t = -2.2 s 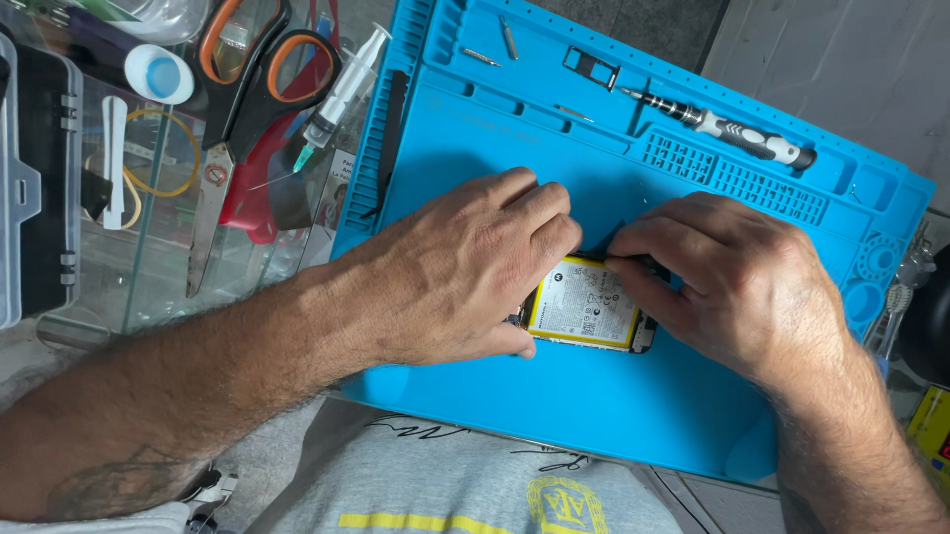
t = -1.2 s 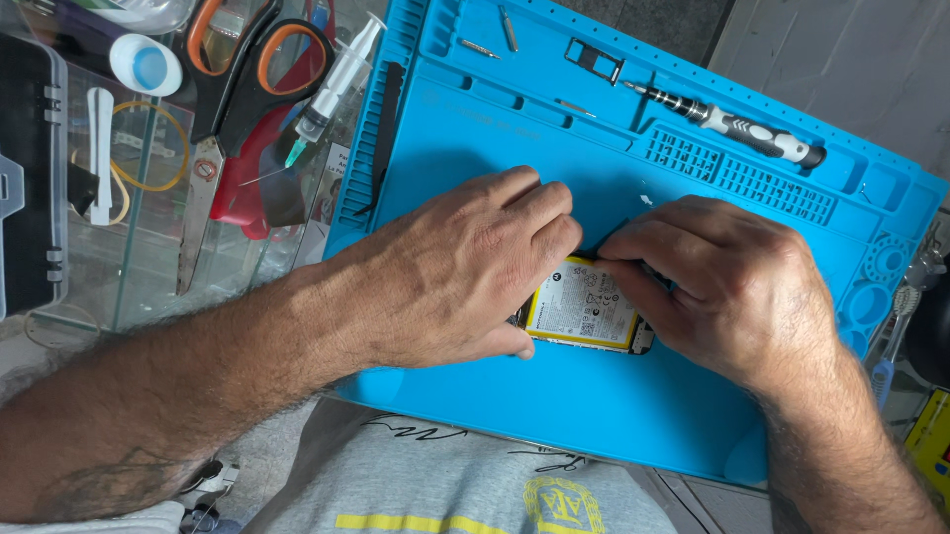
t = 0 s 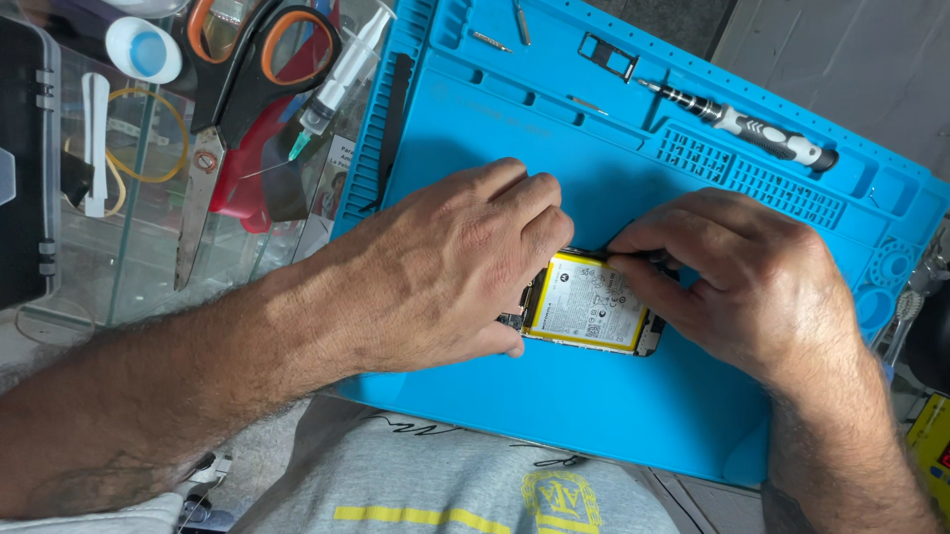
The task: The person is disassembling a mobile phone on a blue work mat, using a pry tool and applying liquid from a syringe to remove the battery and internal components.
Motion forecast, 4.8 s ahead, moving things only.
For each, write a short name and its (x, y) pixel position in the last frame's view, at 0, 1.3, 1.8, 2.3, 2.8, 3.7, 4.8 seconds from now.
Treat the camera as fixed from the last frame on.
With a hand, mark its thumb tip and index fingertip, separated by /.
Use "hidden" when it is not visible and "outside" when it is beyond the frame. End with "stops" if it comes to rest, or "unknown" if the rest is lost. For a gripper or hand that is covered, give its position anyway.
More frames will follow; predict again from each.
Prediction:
right hand: (620, 270)/(623, 247) (637, 256)/(629, 245) (623, 258)/(622, 243) (623, 267)/(624, 252) (620, 265)/(618, 252) (671, 250)/(622, 239) (626, 263)/(616, 256)

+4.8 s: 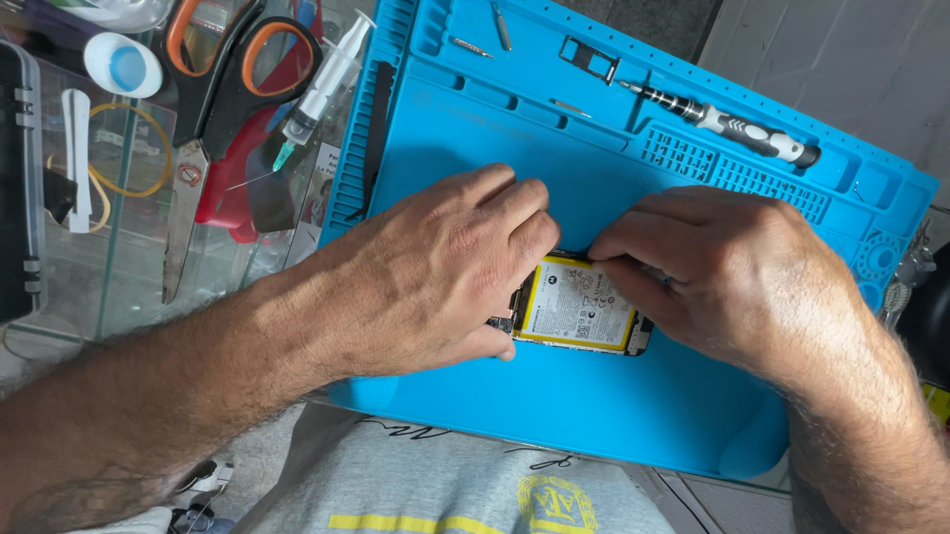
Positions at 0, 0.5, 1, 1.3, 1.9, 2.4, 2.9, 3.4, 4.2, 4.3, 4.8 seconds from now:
left hand: (513, 361)/(547, 229) (509, 357)/(524, 249) (508, 357)/(524, 247) (508, 358)/(524, 253) (516, 292)/(522, 268) (527, 343)/(541, 234) (519, 347)/(521, 249) (521, 349)/(540, 232) (516, 348)/(525, 244) (518, 349)/(528, 237) (520, 352)/(546, 239)
right hand: (609, 265)/(599, 259) (607, 261)/(597, 254) (642, 228)/(593, 251) (635, 227)/(593, 251) (623, 231)/(597, 255) (602, 253)/(592, 259) (602, 242)/(592, 264) (625, 280)/(579, 242) (612, 235)/(592, 253) (602, 244)/(594, 254) (605, 250)/(594, 257)

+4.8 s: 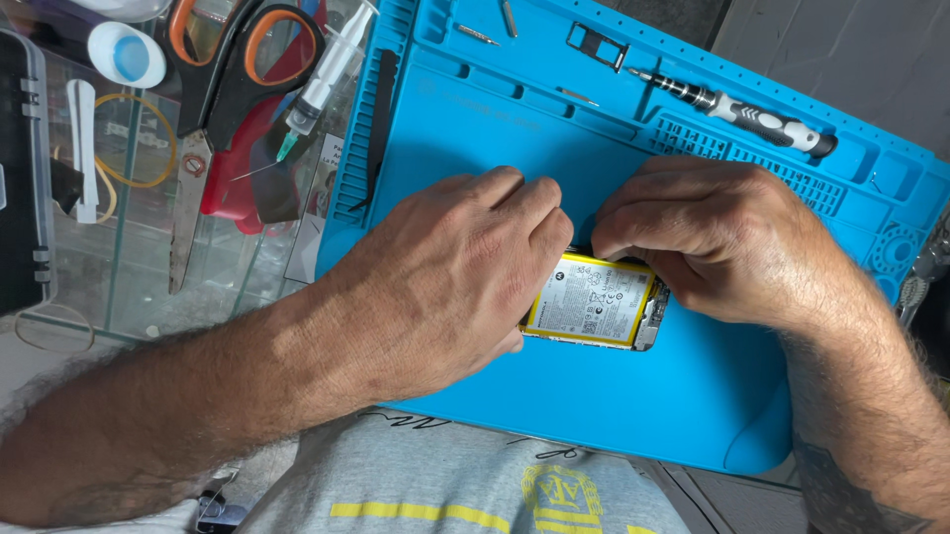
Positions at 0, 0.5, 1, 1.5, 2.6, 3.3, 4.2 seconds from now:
left hand: (524, 346)/(552, 232) (526, 344)/(549, 228) (526, 346)/(532, 250) (531, 347)/(543, 237) (503, 308)/(534, 260) (496, 281)/(536, 255) (512, 330)/(538, 264)
right hand: (612, 243)/(600, 250) (624, 237)/(605, 240) (610, 240)/(606, 239) (611, 236)/(619, 250) (604, 255)/(602, 252) (616, 264)/(601, 253) (611, 265)/(603, 262)

